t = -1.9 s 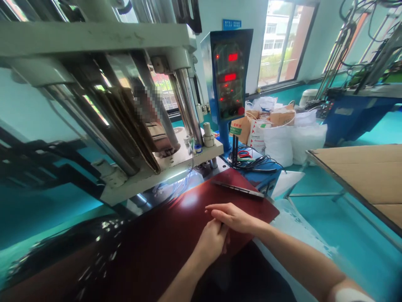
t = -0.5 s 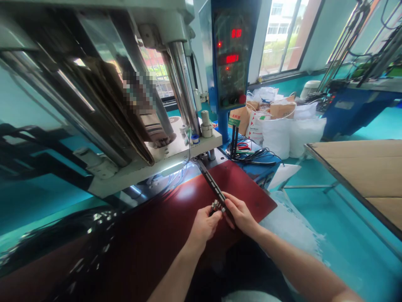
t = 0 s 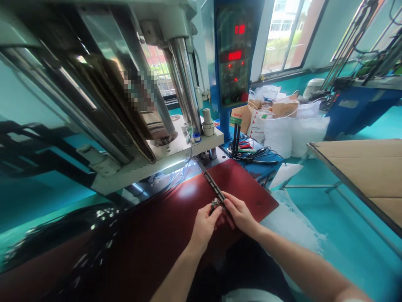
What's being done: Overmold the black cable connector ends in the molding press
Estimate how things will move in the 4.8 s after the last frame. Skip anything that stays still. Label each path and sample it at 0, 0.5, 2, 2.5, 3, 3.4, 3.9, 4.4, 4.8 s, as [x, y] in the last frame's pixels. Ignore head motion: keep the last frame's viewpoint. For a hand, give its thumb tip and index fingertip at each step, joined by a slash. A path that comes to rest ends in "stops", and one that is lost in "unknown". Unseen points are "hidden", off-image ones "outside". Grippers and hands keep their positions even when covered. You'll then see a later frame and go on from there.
long slotted metal fixture bar: [217, 192] [217, 195] [215, 194] [212, 194] [213, 194] [209, 195] [211, 196] [204, 199] [208, 200]
bunch of black cables with metal connectors: [215, 205] [212, 204] [207, 202] [209, 201] [206, 202] [204, 204] [203, 206] [198, 211] [199, 218]
left hand: [222, 205]/[220, 214] [224, 205]/[218, 210] [214, 202]/[210, 207] [218, 201]/[216, 203] [212, 197]/[210, 202] [211, 197]/[208, 203] [204, 196]/[201, 202] [203, 199]/[199, 206] [185, 195]/[184, 198]
right hand: [224, 200]/[217, 194] [224, 200]/[217, 194] [224, 202]/[217, 195] [222, 204]/[216, 196] [223, 201]/[217, 196] [219, 205]/[214, 196] [222, 203]/[216, 197] [217, 210]/[212, 200] [219, 206]/[214, 200]

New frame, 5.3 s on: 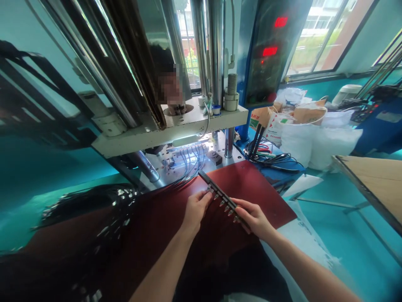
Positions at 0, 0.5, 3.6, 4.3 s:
long slotted metal fixture bar: [224, 199] [224, 198] [229, 207] [229, 207]
long slotted metal fixture bar: [188, 150] [188, 150] [185, 151] [200, 169]
bunch of black cables with molded ends: [192, 163] [192, 163] [191, 170] [212, 188]
left hand: [214, 193]/[212, 199] [210, 188]/[211, 195] [198, 169]/[202, 173] [222, 187]/[223, 191]
right hand: [236, 207]/[228, 200] [234, 207]/[227, 200] [206, 136]/[205, 142] [230, 154]/[228, 160]

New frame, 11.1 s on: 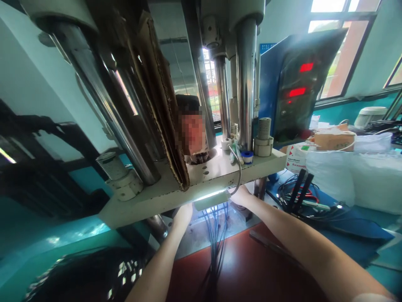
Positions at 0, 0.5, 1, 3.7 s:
left hand: [188, 204]/[192, 207] [218, 211]/[219, 202] [225, 207]/[221, 198] [196, 203]/[191, 199]
right hand: [233, 193]/[229, 193] [230, 207]/[220, 201] [227, 207]/[217, 196] [229, 192]/[227, 194]

